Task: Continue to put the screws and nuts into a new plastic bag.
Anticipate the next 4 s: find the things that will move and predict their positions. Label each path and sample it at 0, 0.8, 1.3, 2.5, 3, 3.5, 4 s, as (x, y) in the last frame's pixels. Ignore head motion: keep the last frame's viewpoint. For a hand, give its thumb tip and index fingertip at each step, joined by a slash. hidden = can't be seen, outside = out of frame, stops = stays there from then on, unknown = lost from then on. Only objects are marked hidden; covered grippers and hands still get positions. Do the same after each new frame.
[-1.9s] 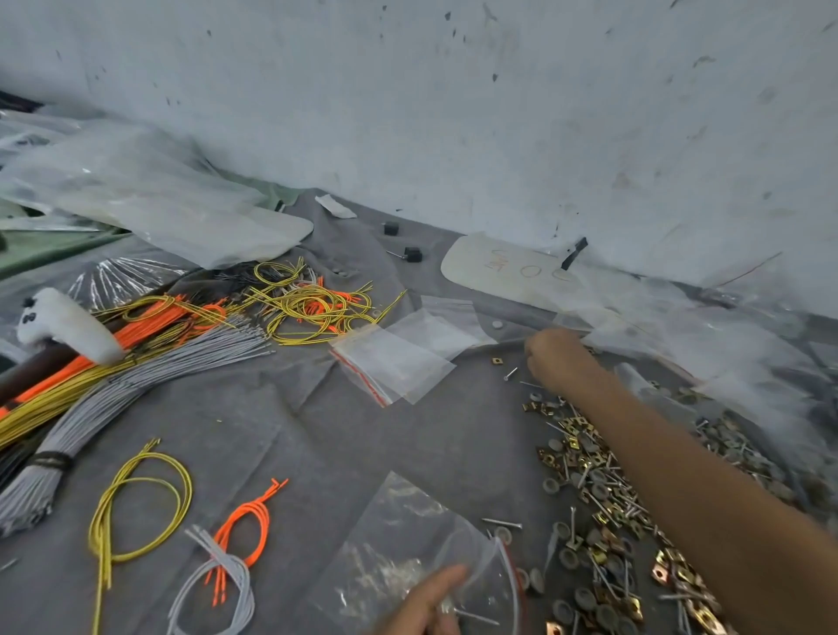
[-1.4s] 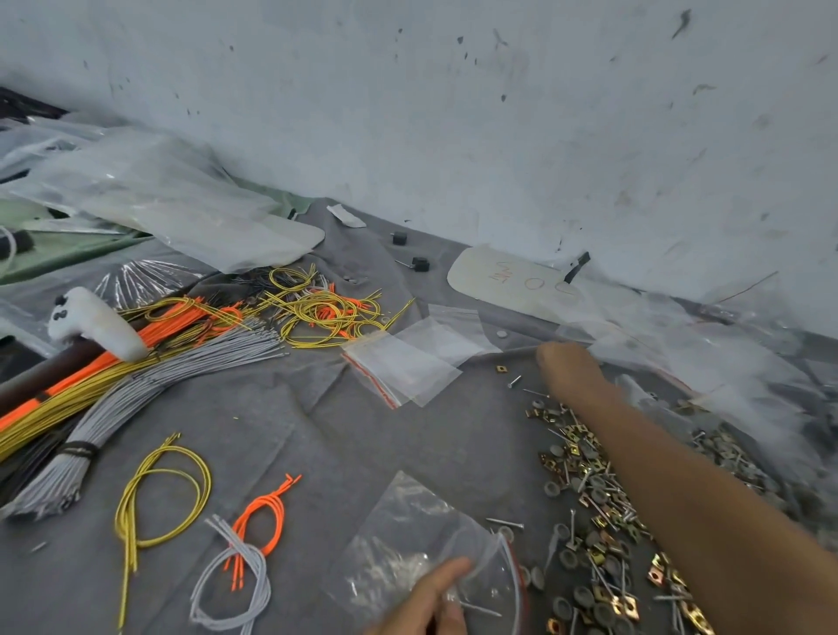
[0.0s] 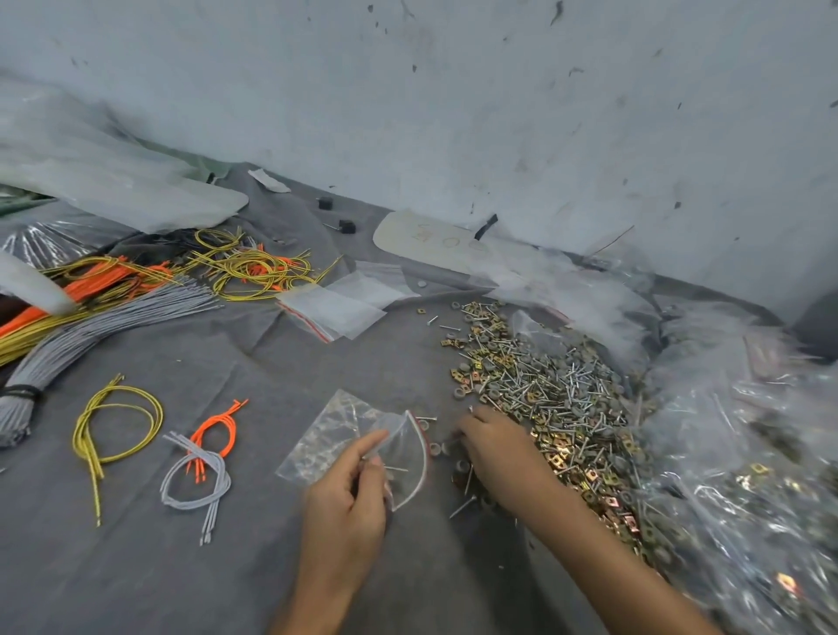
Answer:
clear zip bag with red seal holding screws and nuts: (354, 446) (353, 446) (353, 442) (353, 442) (383, 449) (404, 447) (485, 485)
left hand: (374, 460)/(387, 427) (372, 461)/(386, 431) (369, 463)/(384, 434) (375, 457)/(390, 431) (374, 450)/(400, 420) (391, 488)/(389, 446) (457, 443)/(459, 433)
right hand: (469, 438)/(459, 433) (487, 427)/(480, 430) (462, 360)/(469, 366) (420, 453)/(427, 461) (401, 435)/(394, 393) (425, 393)/(422, 407) (539, 409)/(512, 377)

